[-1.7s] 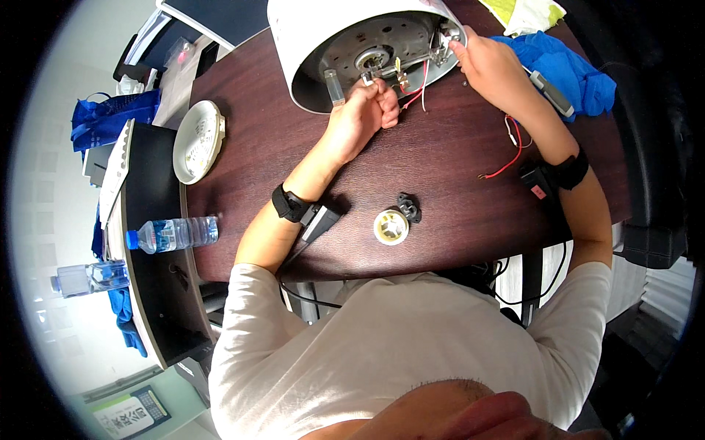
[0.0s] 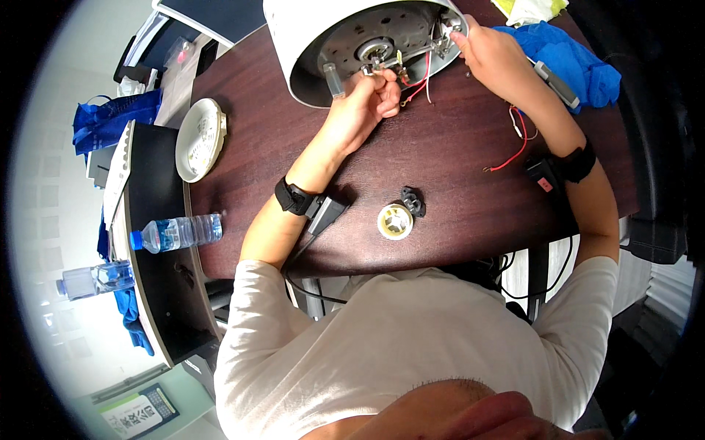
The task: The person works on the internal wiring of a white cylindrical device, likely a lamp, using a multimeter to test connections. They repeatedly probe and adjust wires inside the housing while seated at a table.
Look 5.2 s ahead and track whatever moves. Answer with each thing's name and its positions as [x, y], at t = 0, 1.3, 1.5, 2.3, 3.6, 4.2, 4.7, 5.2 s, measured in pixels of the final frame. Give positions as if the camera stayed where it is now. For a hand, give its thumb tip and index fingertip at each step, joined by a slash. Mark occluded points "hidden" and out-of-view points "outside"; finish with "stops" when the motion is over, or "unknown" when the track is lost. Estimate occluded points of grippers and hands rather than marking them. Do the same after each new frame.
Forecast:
white cylindrical cooker housing: [367, 40] [370, 37] [373, 36] [361, 31] [377, 32] [390, 35] [348, 17] [325, 13]
left hand: [385, 77]/[393, 82] [384, 76]/[378, 94] [389, 76]/[385, 92] [385, 81]/[384, 96] [394, 75]/[406, 90] [401, 76]/[407, 95] [378, 55]/[388, 76] [355, 44]/[364, 63]
right hand: [454, 34]/[462, 25] [435, 68]/[459, 57] [402, 71]/[422, 57] [384, 67]/[398, 59] [400, 64]/[412, 57] [436, 58]/[434, 18] outside outside

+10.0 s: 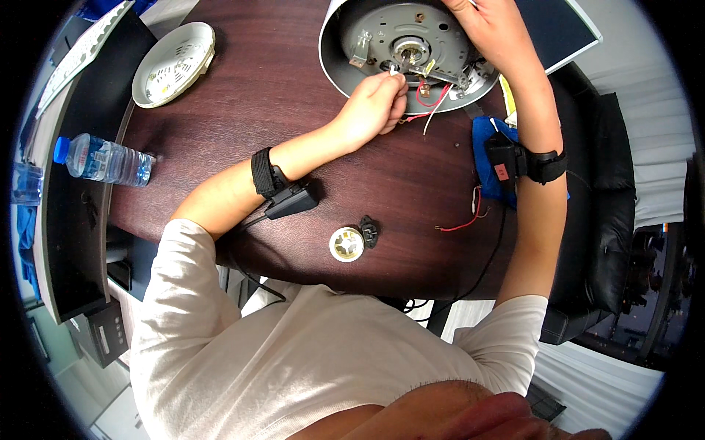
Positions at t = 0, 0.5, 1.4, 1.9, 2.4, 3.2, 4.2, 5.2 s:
right hand: outside outside outside outside outside [468, 7]/outside outside outside

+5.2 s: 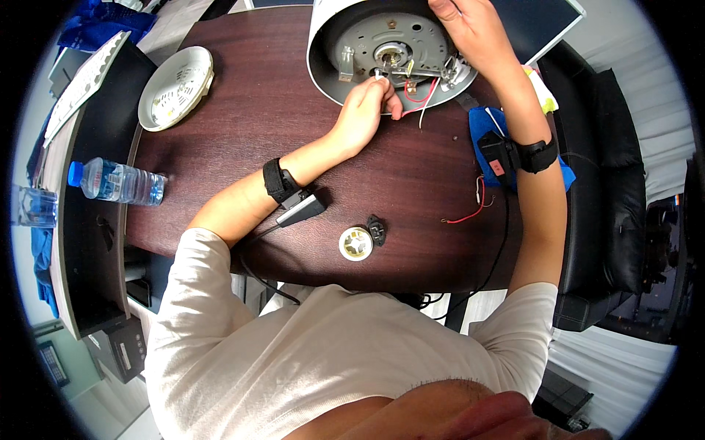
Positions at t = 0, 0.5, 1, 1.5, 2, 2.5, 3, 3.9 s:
white cylindrical cooker housing: [393, 48] [394, 48] [395, 49] [393, 61] [390, 62] [390, 61] [389, 63] [395, 56]
small metal screw: [455, 137] [455, 137] [455, 137] [455, 137] [455, 135] [422, 127] [397, 74] [385, 58]
right hand: outside outside outside [512, 80]/[509, 67] [458, 138]/[460, 130] [426, 125]/[427, 121] [403, 83]/[395, 72] [397, 60]/[402, 54]

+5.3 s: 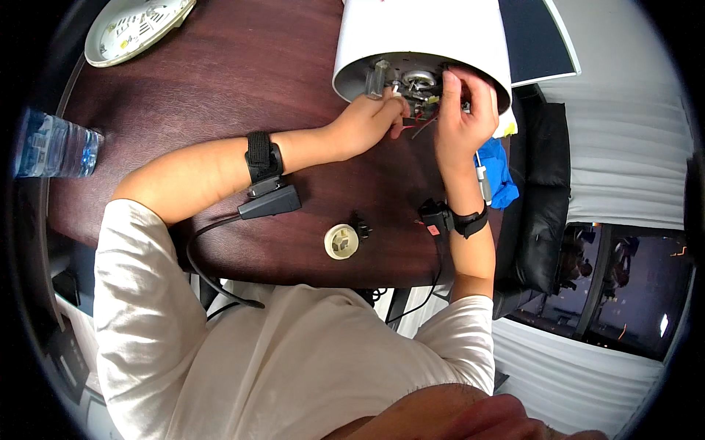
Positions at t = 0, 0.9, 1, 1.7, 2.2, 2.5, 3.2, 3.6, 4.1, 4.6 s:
white cylindrical cooker housing: [423, 53] [424, 53] [423, 54] [425, 57] [423, 35] [421, 19] outside outside outside outside
small metal screw: [445, 68] [447, 67] [447, 68] [455, 74] [486, 41] [485, 7] outside outside outside outside
left hand: [397, 100]/[401, 115] [409, 101]/[412, 116] [410, 101]/[412, 116] [410, 98]/[413, 112] [412, 71]/[412, 86] [419, 56]/[421, 70] [427, 15]/[432, 23] [426, 10]/[431, 19] [421, 7]/[424, 14] [419, 7]/[423, 15]
right hand: [447, 72]/[453, 69] [450, 69]/[454, 69] [450, 69]/[454, 69] [452, 73]/[456, 72] [471, 43]/[471, 37] [469, 7]/[465, 1] outside outside outside outside

